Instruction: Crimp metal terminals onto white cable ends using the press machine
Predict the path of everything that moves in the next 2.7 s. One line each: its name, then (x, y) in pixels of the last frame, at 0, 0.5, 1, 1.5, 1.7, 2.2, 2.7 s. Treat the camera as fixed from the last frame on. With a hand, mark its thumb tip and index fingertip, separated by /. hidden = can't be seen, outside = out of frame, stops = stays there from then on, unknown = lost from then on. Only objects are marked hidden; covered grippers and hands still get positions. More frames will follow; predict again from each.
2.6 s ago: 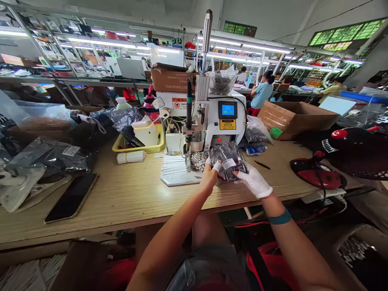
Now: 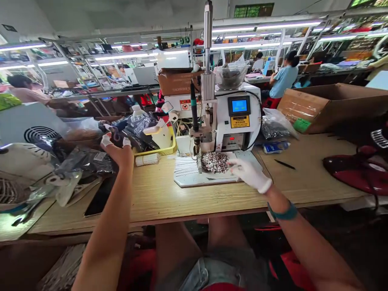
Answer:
short white cable: hidden hidden (189, 166) (192, 180) (193, 183) (195, 184) (204, 177)
right hand: (229, 170)/(225, 165) (211, 151)/(208, 150) (201, 167)/(199, 168) (193, 178)/(193, 178) (197, 177)/(197, 178) (198, 180)/(194, 177) (204, 173)/(201, 172)

